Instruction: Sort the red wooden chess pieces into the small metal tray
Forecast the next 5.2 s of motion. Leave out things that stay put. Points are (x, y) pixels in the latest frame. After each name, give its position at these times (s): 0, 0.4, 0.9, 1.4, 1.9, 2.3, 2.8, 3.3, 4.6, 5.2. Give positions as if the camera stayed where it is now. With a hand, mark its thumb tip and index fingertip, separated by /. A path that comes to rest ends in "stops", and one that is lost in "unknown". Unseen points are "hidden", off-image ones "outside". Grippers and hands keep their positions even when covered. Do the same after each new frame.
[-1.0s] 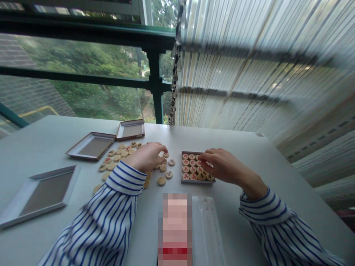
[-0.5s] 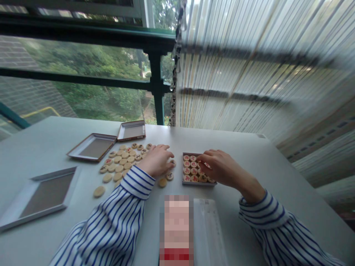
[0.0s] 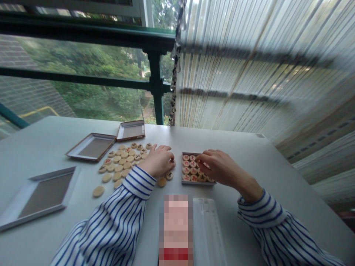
round wooden chess piece: (172, 163) (176, 153) (190, 157) (191, 158) (191, 155) (191, 155) (191, 156) (190, 156) (194, 174) (194, 176)
left hand: (175, 164)/(174, 161) (179, 156)/(179, 153) (190, 161)/(188, 155) (195, 163)/(192, 158) (193, 158)/(193, 155) (191, 155)/(191, 152) (191, 156)/(192, 155) (191, 158)/(192, 156) (184, 160)/(185, 157) (185, 160)/(184, 157)
right hand: (199, 163)/(198, 163) (200, 163)/(198, 163) (197, 160)/(194, 160) (195, 159)/(191, 159) (196, 159)/(189, 158) (194, 162)/(189, 155) (193, 163)/(189, 156) (193, 164)/(188, 158) (195, 178)/(196, 176) (196, 179)/(199, 179)

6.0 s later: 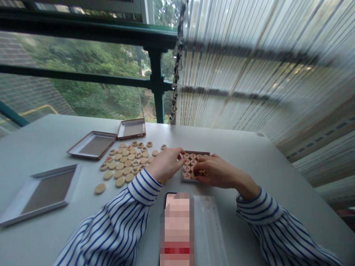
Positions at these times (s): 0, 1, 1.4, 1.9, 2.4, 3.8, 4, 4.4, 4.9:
left hand: (188, 158)/(185, 156) (189, 158)/(185, 156) (189, 158)/(185, 155) (177, 148)/(175, 145) (159, 137)/(157, 134) (136, 138)/(136, 135) (133, 139)/(135, 135) (130, 139)/(131, 134) (127, 147)/(129, 145)
right hand: (197, 177)/(199, 177) (199, 177)/(199, 178) (199, 177)/(199, 177) (200, 159)/(198, 159) (203, 153)/(198, 150) (180, 142)/(177, 138) (179, 144)/(176, 140) (177, 147)/(174, 142) (174, 148)/(171, 144)

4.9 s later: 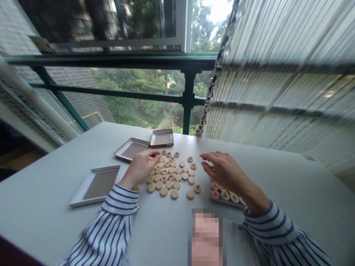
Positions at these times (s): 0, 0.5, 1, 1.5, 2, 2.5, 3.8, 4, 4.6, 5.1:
round wooden chess piece: (164, 179) (164, 179) (164, 179) (164, 177) (163, 174) (168, 171) (216, 169) (215, 171) stops
left hand: (160, 156)/(161, 154) (164, 179)/(164, 175) (165, 180)/(163, 177) (166, 180)/(164, 176) (166, 177)/(164, 173) (170, 174)/(168, 168) (217, 174)/(214, 168) (216, 176)/(213, 170) (218, 176)/(218, 172) (215, 172)/(215, 171)
right hand: (204, 163)/(200, 158) (198, 170)/(193, 164) (193, 177)/(188, 172) (193, 177)/(188, 172) (194, 176)/(188, 170) (196, 175)/(191, 169) (229, 171)/(221, 164) (225, 173)/(219, 171) (220, 176)/(216, 175) (218, 179)/(215, 173)

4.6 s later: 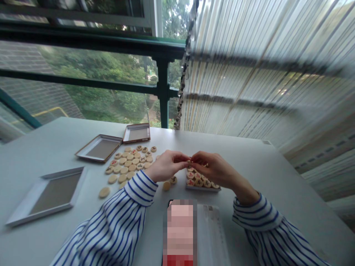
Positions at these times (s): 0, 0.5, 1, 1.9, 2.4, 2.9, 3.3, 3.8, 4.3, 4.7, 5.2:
round wooden chess piece: (189, 162) (189, 162) (189, 162) (191, 174) (190, 178) stops
right hand: (192, 164)/(190, 165) (191, 168)/(189, 163) (191, 168)/(189, 164) (193, 174)/(193, 173) (192, 180)/(195, 178) (192, 181)/(194, 179) stops

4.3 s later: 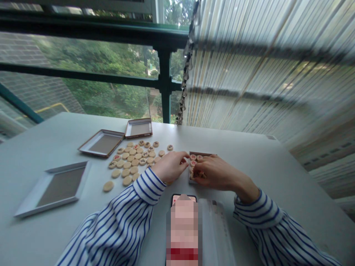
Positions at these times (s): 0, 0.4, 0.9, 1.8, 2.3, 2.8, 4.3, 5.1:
left hand: (188, 163)/(191, 159) (188, 163)/(191, 159) (188, 163)/(190, 159) (177, 149)/(179, 145) (140, 148)/(142, 147) (156, 167)/(157, 163) (156, 167)/(159, 162) (164, 174)/(163, 163)
right hand: (197, 178)/(199, 176) (197, 178)/(199, 177) (197, 178)/(199, 176) (197, 163)/(200, 164) (194, 165)/(193, 164) (181, 167)/(180, 165) (172, 167)/(179, 170) (165, 164)/(164, 165)

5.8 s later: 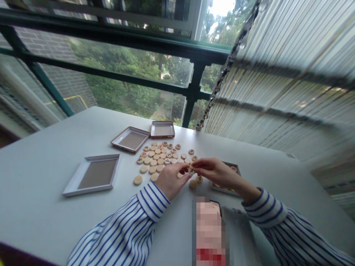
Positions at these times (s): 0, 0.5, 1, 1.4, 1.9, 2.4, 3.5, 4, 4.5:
round wooden chess piece: (191, 169) (195, 169) (198, 167) (223, 154) (226, 156) (225, 159) stops
left hand: (191, 174)/(191, 168) (196, 175)/(194, 166) (202, 170)/(199, 164) (228, 158)/(224, 152) (230, 161)/(226, 153) (229, 165)/(225, 155) (226, 160)/(222, 153) stops
right hand: (194, 171)/(189, 168) (202, 169)/(198, 168) (222, 163)/(216, 160) (234, 157)/(227, 156) (231, 156)/(226, 156) (231, 158)/(226, 158) (230, 160)/(224, 156) (229, 160)/(223, 159) (228, 161)/(223, 159)

